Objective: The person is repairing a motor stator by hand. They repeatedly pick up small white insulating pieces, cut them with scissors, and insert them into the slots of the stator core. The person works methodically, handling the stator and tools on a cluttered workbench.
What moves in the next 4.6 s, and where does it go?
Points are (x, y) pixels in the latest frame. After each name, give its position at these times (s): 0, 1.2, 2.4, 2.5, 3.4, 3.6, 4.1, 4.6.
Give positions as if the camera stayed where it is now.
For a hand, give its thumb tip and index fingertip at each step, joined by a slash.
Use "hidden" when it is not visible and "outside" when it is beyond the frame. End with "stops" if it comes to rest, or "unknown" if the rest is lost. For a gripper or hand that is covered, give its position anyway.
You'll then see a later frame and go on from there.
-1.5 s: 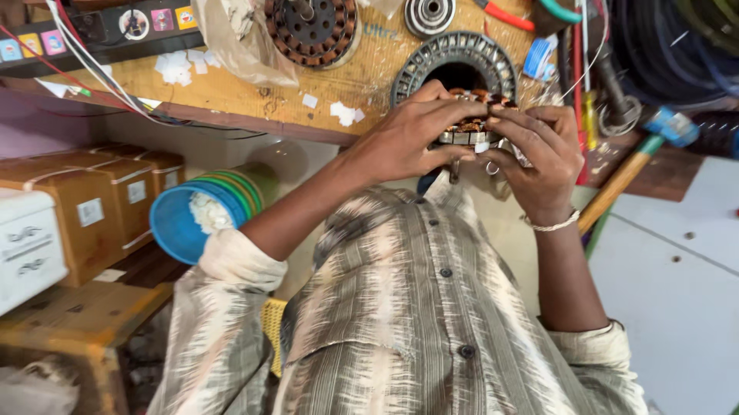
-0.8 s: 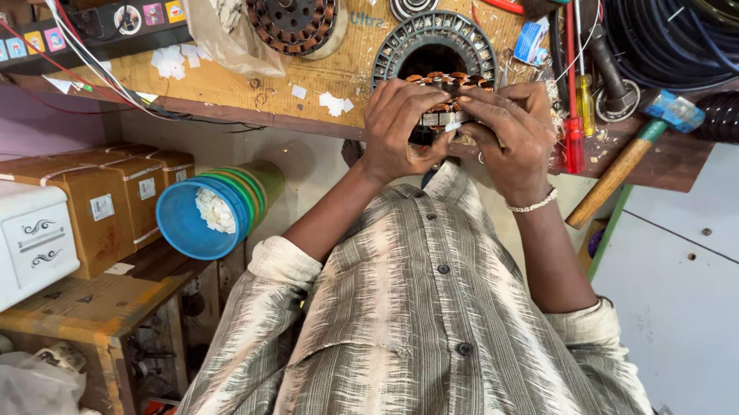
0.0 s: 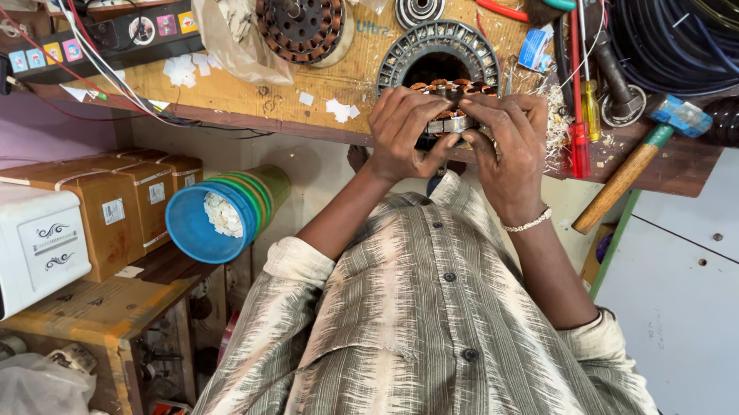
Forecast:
copper-wound stator with shaft: (450, 107) (436, 97) stops
steel scissors: (508, 90) (508, 90) (573, 175) (550, 164) (404, 160) (407, 154) (417, 155) (509, 158)
small white insulating piece: (353, 111) (330, 106) (339, 117) (351, 128) (393, 122) (395, 118) (402, 113) (386, 139)
left hand: (457, 132)/(443, 103) (345, 106)/(337, 86) (332, 121)/(331, 111) (346, 128)/(344, 116) (381, 122)/(385, 116) (382, 120)/(387, 113) (393, 110)/(395, 105) (373, 145)/(380, 127)
right hand: (460, 129)/(467, 103) (504, 156)/(518, 139) (501, 203)/(508, 191) (486, 204)/(490, 190) (414, 240)/(402, 197) (419, 237)/(406, 198) (424, 228)/(412, 196) (500, 161)/(506, 141)

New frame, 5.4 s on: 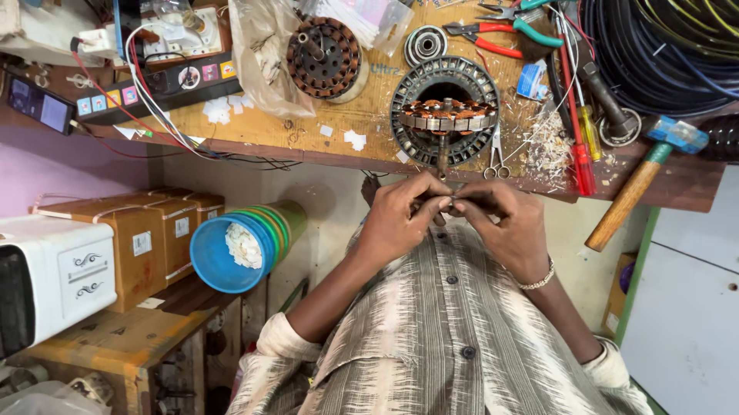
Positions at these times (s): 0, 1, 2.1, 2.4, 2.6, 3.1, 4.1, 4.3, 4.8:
copper-wound stator with shaft: (447, 118) (447, 118) (447, 118) (447, 118) (447, 118) (447, 118) (460, 120) (454, 103) (455, 100)
small white insulating piece: (451, 202) (469, 182) (462, 196) (455, 196) (455, 191) (450, 193) (499, 143) (482, 118) (483, 96)
left hand: (447, 200)/(446, 194) (463, 197)/(458, 183) (453, 210)/(449, 208) (451, 196)/(441, 199) (449, 196)/(443, 194) (444, 194)/(440, 186) (447, 145)/(464, 100) (456, 123)/(464, 89) (462, 122)/(461, 32)
right hand: (459, 204)/(465, 189) (478, 179)/(478, 178) (462, 214)/(473, 207) (462, 198)/(466, 188) (460, 189)/(466, 183) (450, 198)/(450, 189) (502, 141)/(513, 141) (491, 119)/(500, 107) (489, 103)/(490, 98)

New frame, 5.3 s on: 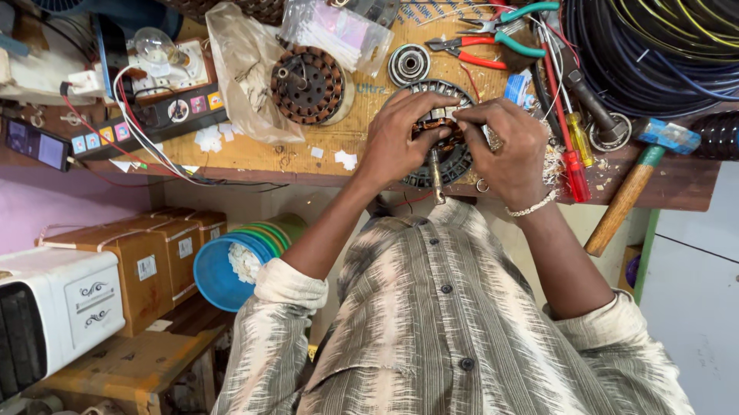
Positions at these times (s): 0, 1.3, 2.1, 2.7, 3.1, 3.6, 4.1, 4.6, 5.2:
copper-wound stator with shaft: (436, 124) (442, 121) (439, 129) (450, 123) (459, 119) (441, 156) (436, 155) stops
small white insulating piece: (454, 120) (458, 121) (450, 136) (457, 129) (464, 123) (455, 173) (444, 177) (438, 178) (442, 184)
left hand: (445, 133)/(455, 99) (449, 134)/(459, 102) (444, 141)/(451, 114) (455, 135)/(458, 107) (465, 133)/(465, 102) (455, 189)/(448, 138) (447, 179)/(429, 149) (442, 179)/(424, 153) (446, 187)/(435, 159)
right hand: (465, 121)/(465, 114) (469, 126)/(471, 122) (460, 138)/(464, 138) (475, 134)/(466, 131) (476, 127)/(468, 125) (450, 176)/(465, 138) (447, 177)/(450, 148) (443, 178)/(444, 152) (443, 184)/(447, 156)

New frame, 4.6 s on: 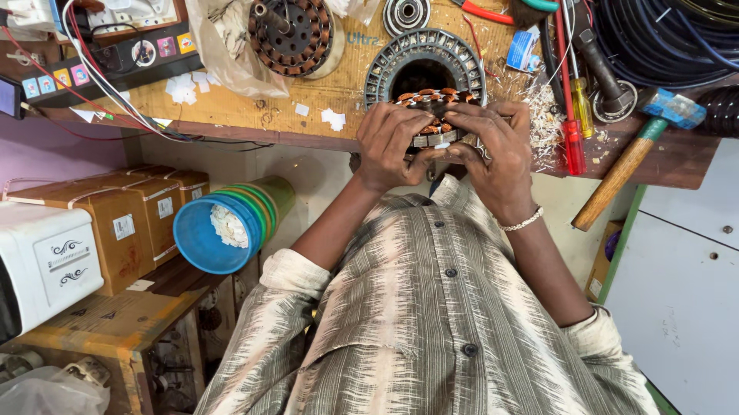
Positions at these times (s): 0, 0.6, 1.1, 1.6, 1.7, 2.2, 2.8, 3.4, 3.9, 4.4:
copper-wound stator with shaft: (436, 120) (437, 121) (436, 122) (435, 123) (434, 121) (427, 125) (434, 119) (450, 111) (452, 108) (446, 107)
small white insulating piece: (441, 145) (445, 152) (441, 155) (439, 153) (438, 153) (431, 155) (439, 147) (464, 130) hidden hidden
left hand: (446, 147)/(428, 115) (450, 155)/(439, 123) (444, 159)/(433, 127) (435, 172)/(433, 128) (430, 171)/(430, 127) (427, 164)/(425, 130) (442, 151)/(431, 118) (468, 144)/(458, 114) (465, 148)/(464, 117) (446, 147)/(465, 126)
right hand: (447, 146)/(451, 116) (447, 152)/(454, 120) (445, 156)/(449, 123) (448, 155)/(445, 119) (447, 156)/(444, 116) (435, 161)/(437, 124) (441, 148)/(446, 114) (468, 139)/(473, 108) (472, 143)/(489, 95) (521, 138)/(518, 128)

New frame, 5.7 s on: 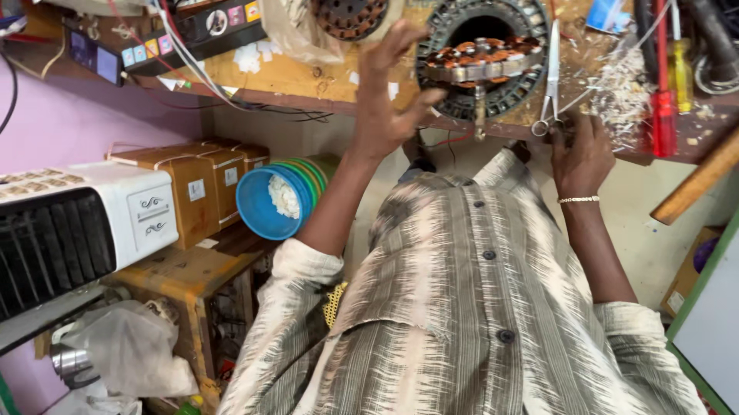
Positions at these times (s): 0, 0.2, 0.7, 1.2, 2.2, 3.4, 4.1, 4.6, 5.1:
steel scissors: (552, 86) (552, 86) (552, 86) (536, 114) (553, 149) (464, 129) (558, 104) (534, 87) (534, 87)
small white insulating piece: hidden hidden (380, 86) (386, 82) (403, 70) (466, 93) (469, 136) (479, 166) (484, 158)
small white insulating square: hidden hidden (385, 83) (375, 111) hidden (359, 110) stops
left hand: (434, 97)/(405, 41) (403, 120)/(394, 91) (391, 119)/(380, 77) (371, 120)/(374, 111) (396, 68)/(399, 59) (461, 84)/(466, 74) (460, 133)/(470, 124) (475, 160)/(477, 155) (473, 163)/(476, 160)
right hand: (552, 123)/(567, 110) (563, 124)/(572, 106) (571, 139)/(577, 120) (554, 150)/(584, 112) (529, 201)/(536, 172) (484, 217)/(475, 179) (552, 130)/(580, 122) (489, 164)/(498, 146) (490, 169)/(500, 165)

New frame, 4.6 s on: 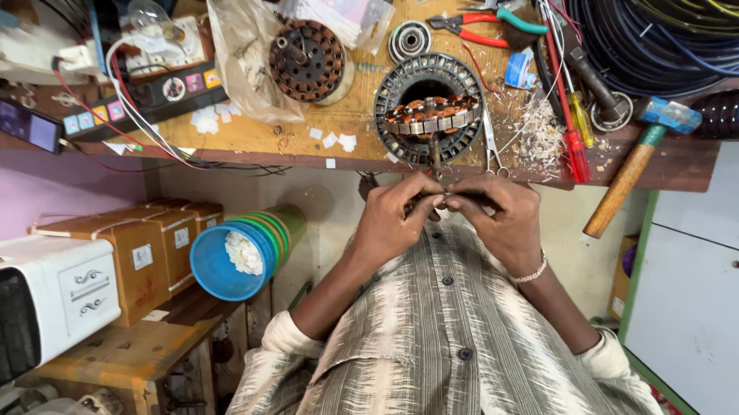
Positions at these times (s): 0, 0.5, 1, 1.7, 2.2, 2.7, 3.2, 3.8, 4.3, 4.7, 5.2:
small white insulating piece: (442, 204) (446, 197) (443, 185) (458, 183) (452, 182) (435, 188) (442, 191) (440, 179) (439, 169) (438, 167) (426, 183)
left hand: (438, 199)/(440, 194) (437, 202)/(439, 199) (437, 188)/(427, 188) (448, 190)/(444, 181) (452, 183)/(449, 178) (428, 190)/(430, 185) (434, 194)/(435, 184) (438, 192)/(433, 186) (431, 178)/(426, 173) (433, 168)/(428, 161) (423, 201)/(420, 181)
right hand: (451, 202)/(456, 185) (452, 206)/(461, 201) (448, 184)/(452, 177) (465, 175)/(469, 169) (461, 176)/(472, 168) (442, 193)/(446, 176) (448, 195)/(453, 190) (451, 192)/(457, 185) (447, 173)/(448, 158) (447, 167)/(447, 160) (433, 180)/(435, 180)

